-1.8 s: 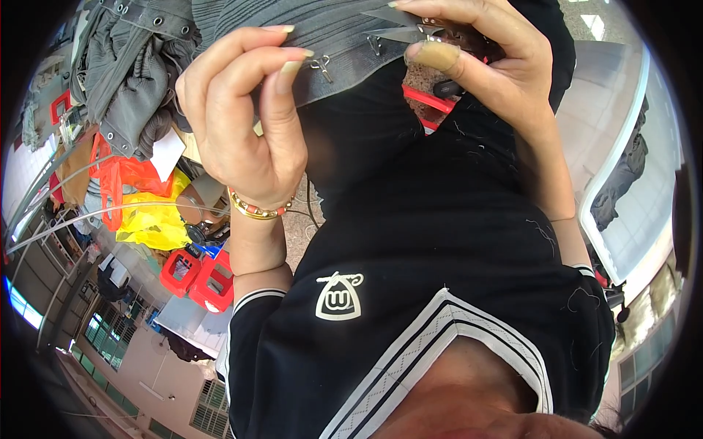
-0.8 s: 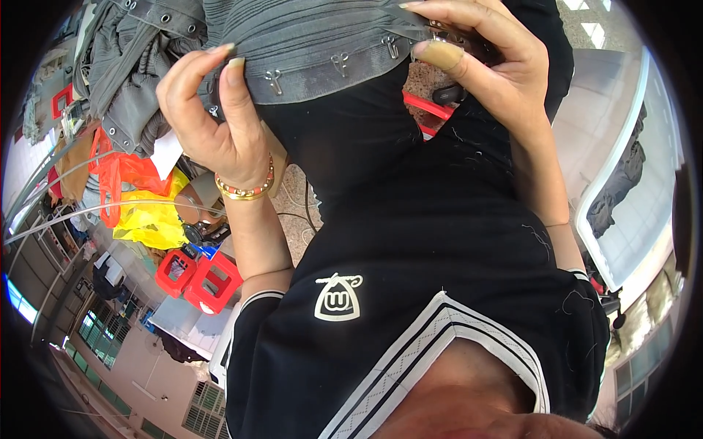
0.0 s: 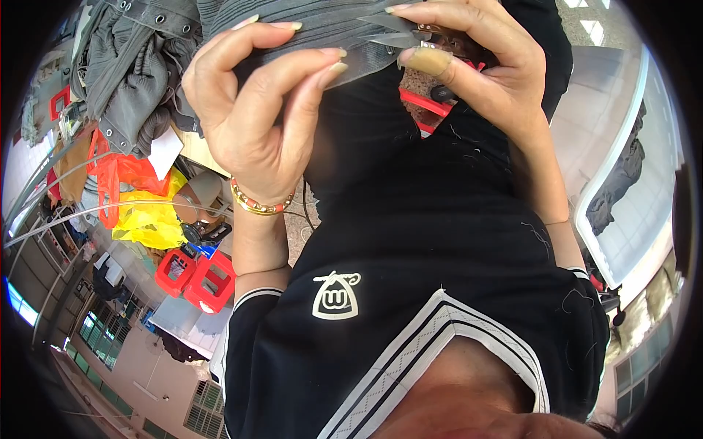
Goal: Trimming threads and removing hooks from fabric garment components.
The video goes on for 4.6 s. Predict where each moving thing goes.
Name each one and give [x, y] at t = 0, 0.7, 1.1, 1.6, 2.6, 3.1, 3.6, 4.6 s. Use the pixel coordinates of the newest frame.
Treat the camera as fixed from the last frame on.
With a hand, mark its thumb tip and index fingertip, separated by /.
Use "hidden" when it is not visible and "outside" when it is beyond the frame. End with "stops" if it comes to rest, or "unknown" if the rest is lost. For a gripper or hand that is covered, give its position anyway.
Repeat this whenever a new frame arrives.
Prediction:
grey ribbed garment with metal hooks: [313, 26] [316, 25] [309, 30] [297, 24] [297, 18] [300, 17] outside outside
thread snips: [423, 34] [397, 52] [385, 49] [440, 31] [400, 49] [407, 42] [469, 20] [446, 44]
left hand: [323, 69]/[325, 51] [297, 53]/[290, 42] [282, 51]/[271, 36] [253, 63]/[237, 40] [334, 67]/[316, 59] [352, 84]/[332, 81] [354, 49]/[343, 17] [360, 50]/[359, 39]
right hand: [411, 62]/[401, 6] [396, 72]/[372, 17] [390, 71]/[374, 15] [424, 54]/[427, 0] [400, 70]/[384, 15] [400, 57]/[395, 11] [454, 41]/outside [431, 59]/[436, 15]

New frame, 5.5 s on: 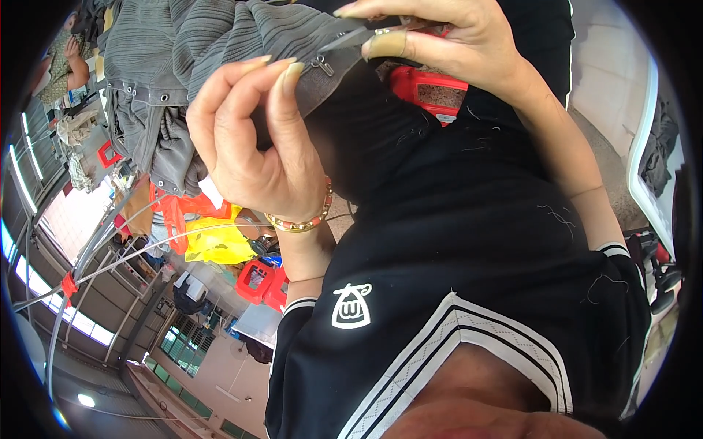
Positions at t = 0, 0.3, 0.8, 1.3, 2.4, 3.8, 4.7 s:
grey ribbed garment with metal hooks: [264, 35] [261, 27] [271, 40] [260, 76] [233, 80] [240, 82] [246, 68]
thread snips: [373, 32] [352, 45] [366, 27] [377, 23] [349, 56] [343, 56] [333, 64]
left hand: [291, 69]/[278, 66] [277, 57]/[269, 55] [261, 69]/[245, 69] [224, 100]/[216, 97] [284, 103]/[266, 102] [250, 115]/[232, 117] [257, 98]/[249, 88]
right hand: [379, 48]/[353, 6] [363, 58]/[336, 22] [368, 45]/[347, 18] [374, 50]/[356, 15] [357, 83]/[321, 41] [354, 75]/[321, 39] [344, 74]/[310, 53]

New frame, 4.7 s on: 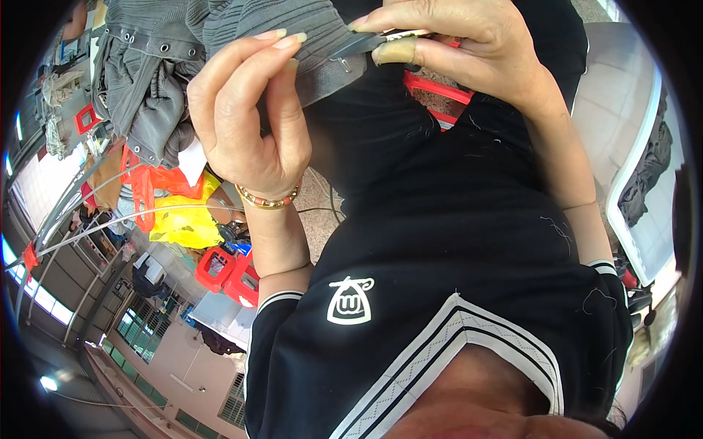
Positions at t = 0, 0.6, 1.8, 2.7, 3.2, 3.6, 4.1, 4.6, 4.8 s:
grey ribbed garment with metal hooks: [288, 18] [281, 19] [291, 7] outside outside outside [244, 47] outside outside
thread snips: [387, 38] [404, 20] [428, 11] [447, 1] outside outside outside hidden hidden
left hand: [286, 55]/[288, 38] [324, 90]/[302, 54] [295, 62]/[304, 24] [290, 29]/[298, 5] outside outside outside outside [217, 24]/[233, 6]
right hand: [393, 53]/[368, 20] [408, 37]/[389, 1] [421, 33]/outside [434, 22]/outside outside outside outside outside outside

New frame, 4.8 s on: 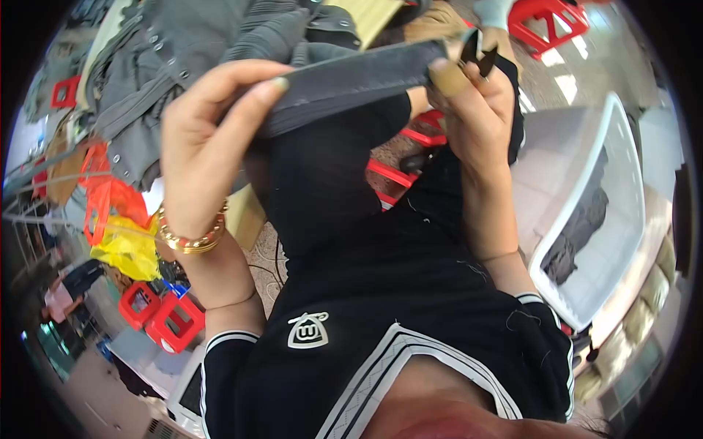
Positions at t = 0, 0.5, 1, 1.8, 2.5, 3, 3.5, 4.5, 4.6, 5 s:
grey ribbed garment with metal hooks: [319, 66] [322, 86] [304, 86] [263, 94] [271, 87] [274, 90] [279, 86] [249, 78] [308, 52] [306, 70]
thread snips: [478, 57] [477, 55] [486, 58] [492, 50] [533, 45] [486, 47] [459, 55] [449, 57] [453, 57] [444, 58]
left hand: [270, 88]/[285, 76] [255, 107]/[266, 88] [232, 118]/[244, 102] [360, 112]/[359, 87] [391, 87]/[384, 88] [381, 75]/[374, 76] [382, 77]/[380, 78] [301, 77]/[288, 53] [187, 109]/[167, 89] [91, 298]/[89, 301]
right hand: [439, 76]/[420, 56] [452, 62]/[441, 75] [462, 64]/[454, 74] [497, 39]/[495, 50] [517, 36]/[512, 50] [477, 50]/[468, 48] [450, 58]/[442, 59] [440, 60]/[443, 65] [444, 60]/[446, 66] [443, 57]/[440, 62]

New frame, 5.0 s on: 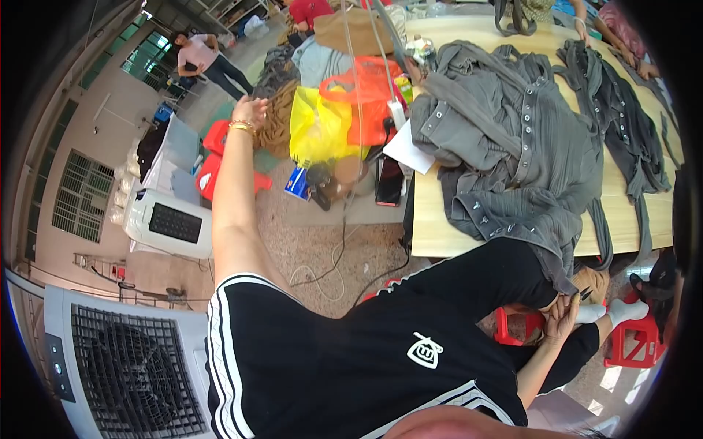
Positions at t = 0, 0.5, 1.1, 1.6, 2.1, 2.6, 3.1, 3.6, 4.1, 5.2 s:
grey ribbed garment with metal hooks: [522, 219] [523, 208] stops
left hand: [260, 97]/[250, 94] [265, 23]/[245, 16] [268, 20]/[258, 5] [285, 17]/[265, 5] [292, 20]/[269, 9] [284, 19]/[265, 8] [294, 16]/[271, 6] [295, 23]/[272, 14] [295, 20]/[272, 10] [289, 27]/[266, 24]

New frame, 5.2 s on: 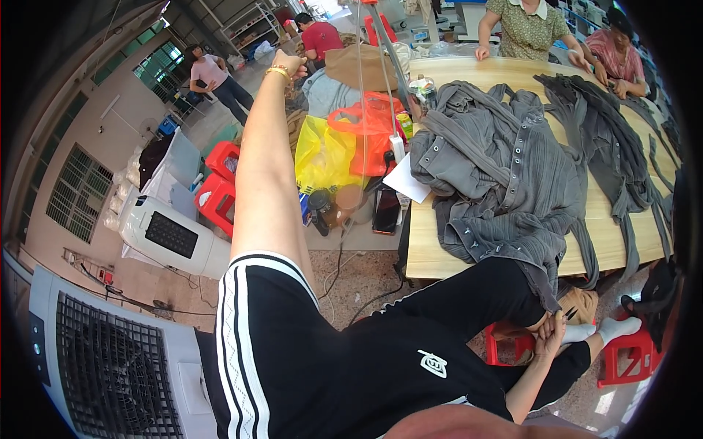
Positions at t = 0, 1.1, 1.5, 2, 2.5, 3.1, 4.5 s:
left hand: [306, 59]/[284, 54] [366, 108]/[366, 104] [394, 223]/[396, 215] [393, 250]/[391, 230] [407, 229]/[414, 233] [408, 223]/[412, 236] [284, 49]/[284, 28]

